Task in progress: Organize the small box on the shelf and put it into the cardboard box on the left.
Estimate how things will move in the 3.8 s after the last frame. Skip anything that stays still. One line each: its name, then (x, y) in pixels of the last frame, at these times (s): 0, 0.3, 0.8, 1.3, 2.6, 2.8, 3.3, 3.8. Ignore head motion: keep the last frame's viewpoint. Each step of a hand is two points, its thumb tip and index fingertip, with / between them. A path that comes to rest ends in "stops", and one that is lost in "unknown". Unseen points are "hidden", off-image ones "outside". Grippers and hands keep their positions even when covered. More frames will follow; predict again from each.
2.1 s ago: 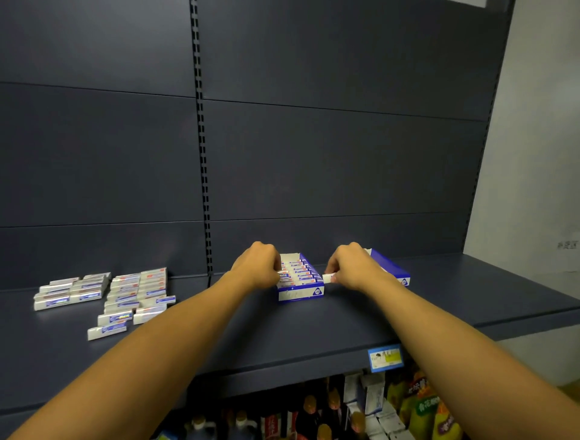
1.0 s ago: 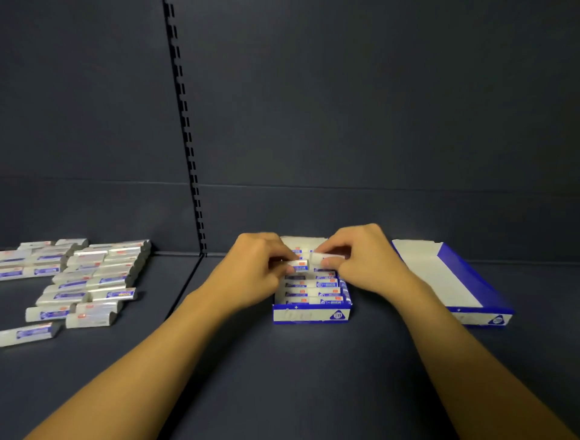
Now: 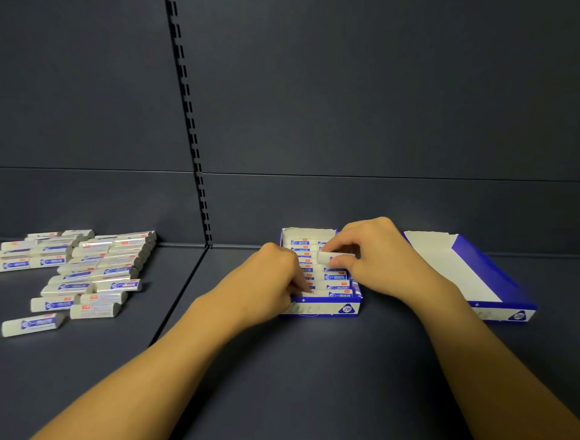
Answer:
small white eraser box with blue label: (333, 259) (334, 262) (334, 268) (331, 292) hidden hidden hidden hidden
left hand: (295, 287)/(313, 281) (300, 282)/(312, 279) (295, 284)/(310, 285) (271, 255)/(292, 245) (159, 262)/(180, 255) (80, 276)/(99, 263) outside outside
right hand: (328, 260)/(323, 244) (327, 264)/(322, 249) (330, 270)/(320, 258) (337, 295)/(320, 285) (249, 277)/(239, 255) (208, 279)/(194, 257) (128, 282)/(127, 272) (52, 287)/(58, 274)

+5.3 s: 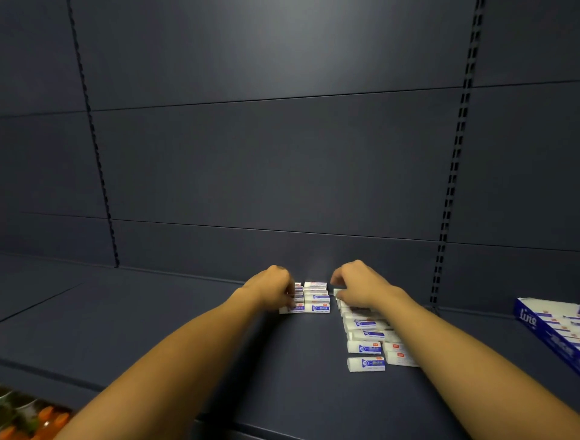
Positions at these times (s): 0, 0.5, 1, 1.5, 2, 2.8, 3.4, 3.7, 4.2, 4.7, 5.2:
small white eraser box with blue label: (294, 292) (286, 284) (277, 278) (316, 270) (386, 292) (572, 355) outside (569, 299) (539, 290) (536, 296) (544, 310)
small white eraser box with blue label: (317, 298) (315, 297) (317, 291) (366, 278) (479, 320) outside outside outside outside outside outside
left hand: (292, 302)/(290, 293) (282, 283)/(281, 275) (275, 281)/(278, 271) (313, 271)/(314, 264) (380, 294)/(381, 286) (564, 354)/(556, 341) outside (565, 301)/(565, 289) (536, 290)/(537, 283) (537, 297)/(538, 288) (547, 306)/(545, 298)
right hand: (342, 293)/(334, 285) (321, 304)/(327, 295) (326, 293)/(319, 289) (384, 283)/(374, 281) (501, 331)/(488, 323) outside outside outside outside outside/(570, 289) outside/(574, 291)

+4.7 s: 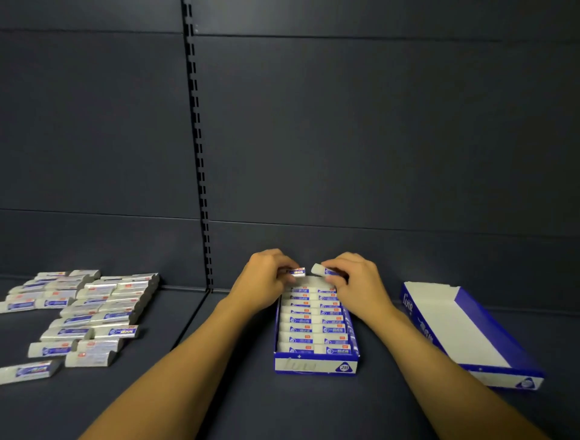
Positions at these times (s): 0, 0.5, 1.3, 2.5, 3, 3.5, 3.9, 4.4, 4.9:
small white eraser box with blue label: (295, 272) (301, 286) (300, 288) (298, 287) (298, 287) hidden hidden hidden hidden
small white eraser box with blue label: (324, 271) (331, 274) (331, 275) (321, 290) (320, 287) hidden hidden hidden hidden
left hand: (291, 274)/(297, 264) (299, 282)/(304, 274) (301, 278)/(302, 275) (263, 274)/(259, 278) (251, 276)/(245, 282) (174, 293)/(168, 296) (41, 330)/(27, 344) outside outside
right hand: (327, 276)/(323, 264) (331, 279)/(331, 266) (331, 278)/(330, 265) (320, 287)/(320, 280) (322, 277)/(318, 264) (255, 289)/(250, 271) (175, 314)/(172, 300) (25, 354)/(35, 337) outside/(2, 325)

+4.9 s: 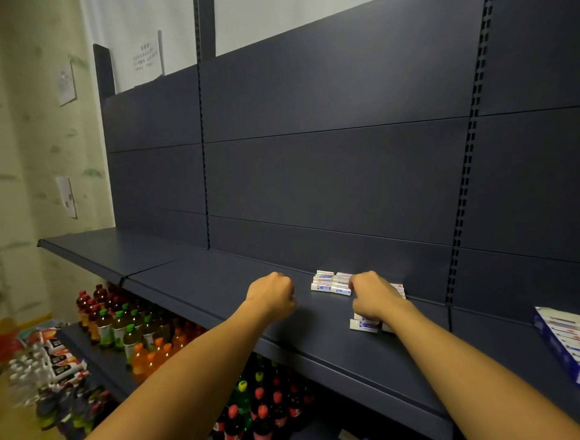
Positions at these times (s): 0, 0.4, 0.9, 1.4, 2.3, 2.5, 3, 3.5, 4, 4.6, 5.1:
small white eraser box with blue label: (321, 288) (321, 288) (321, 288) (323, 291) (296, 278) (294, 278) (310, 271) (361, 292) (434, 322) (554, 365) (562, 334)
small white eraser box with blue label: (341, 290) (341, 290) (341, 290) (341, 290) (338, 296) (340, 297) (343, 276) (409, 304) (532, 363) outside outside
left hand: (288, 295)/(284, 296) (293, 278)/(297, 278) (315, 285)/(315, 281) (317, 292)/(315, 284) (291, 278)/(294, 276) (288, 279)/(291, 276) (303, 272)/(304, 267) (348, 287)/(351, 282) (418, 315)/(426, 313) (536, 355)/(543, 346) (578, 336)/(571, 321)
right hand: (362, 301)/(354, 293) (351, 280)/(341, 271) (360, 274)/(347, 265) (353, 280)/(347, 276) (336, 301)/(338, 292) (344, 300)/(339, 293) (339, 276)/(342, 271) (415, 307)/(411, 300) (551, 371)/(546, 361) outside outside

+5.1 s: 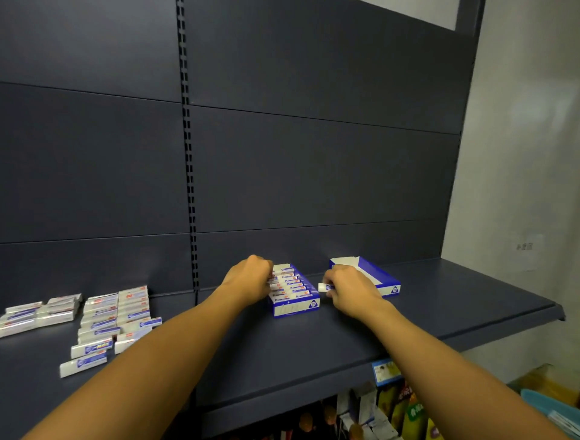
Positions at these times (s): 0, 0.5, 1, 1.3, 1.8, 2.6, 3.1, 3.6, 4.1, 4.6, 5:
small white eraser box with blue label: (265, 285) (269, 265) (267, 262) (271, 271) (270, 273) (271, 277) (269, 276) (269, 276) hidden hidden hidden
small white eraser box with blue label: (324, 288) (298, 268) (289, 262) (289, 262) (288, 263) (288, 267) (284, 275) (284, 274) hidden hidden hidden
left hand: (272, 283)/(268, 273) (269, 267)/(268, 259) (268, 266)/(268, 259) (273, 272)/(271, 266) (271, 273)/(271, 267) (264, 267)/(262, 263) (241, 274)/(240, 272) (240, 279)/(240, 274) (203, 287)/(200, 284) (71, 330)/(70, 327) outside
right hand: (330, 290)/(325, 283) (296, 271)/(292, 259) (287, 266)/(285, 258) (287, 266)/(286, 259) (286, 266)/(285, 258) (285, 271)/(285, 263) (285, 274)/(286, 272) (287, 272)/(284, 268) (273, 270)/(263, 263) (208, 296)/(199, 289) (138, 316)/(126, 312)

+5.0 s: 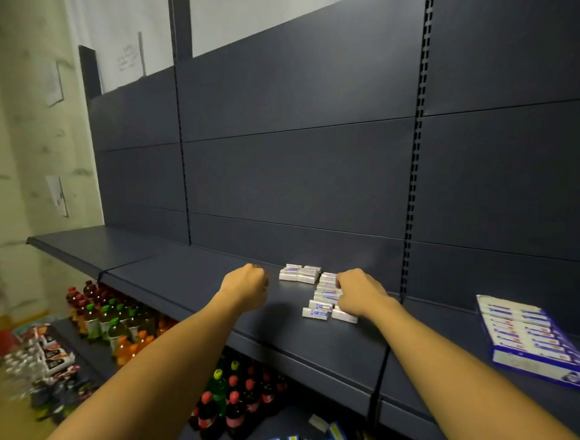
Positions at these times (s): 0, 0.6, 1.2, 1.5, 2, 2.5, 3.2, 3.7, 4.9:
small white eraser box with blue label: hidden (290, 269) (290, 269) (295, 269) (289, 264) (272, 266) (268, 268) (273, 264) (347, 289)
small white eraser box with blue label: hidden (307, 273) (307, 273) (307, 273) (307, 273) (305, 274) (305, 273) (306, 267) (383, 307)
left hand: (257, 286)/(260, 287) (256, 283)/(262, 280) (288, 271)/(287, 262) (289, 270)/(287, 272) (286, 266)/(288, 262) (270, 267)/(273, 263) (265, 269)/(269, 266) (271, 265)/(274, 262) (345, 292)/(350, 287)
right hand: (349, 295)/(342, 290) (319, 285)/(314, 283) (323, 268)/(318, 262) (332, 266)/(325, 261) (321, 267)/(318, 262) (307, 275)/(306, 271) (308, 276)/(305, 270) (304, 271)/(305, 268) (369, 313)/(382, 307)

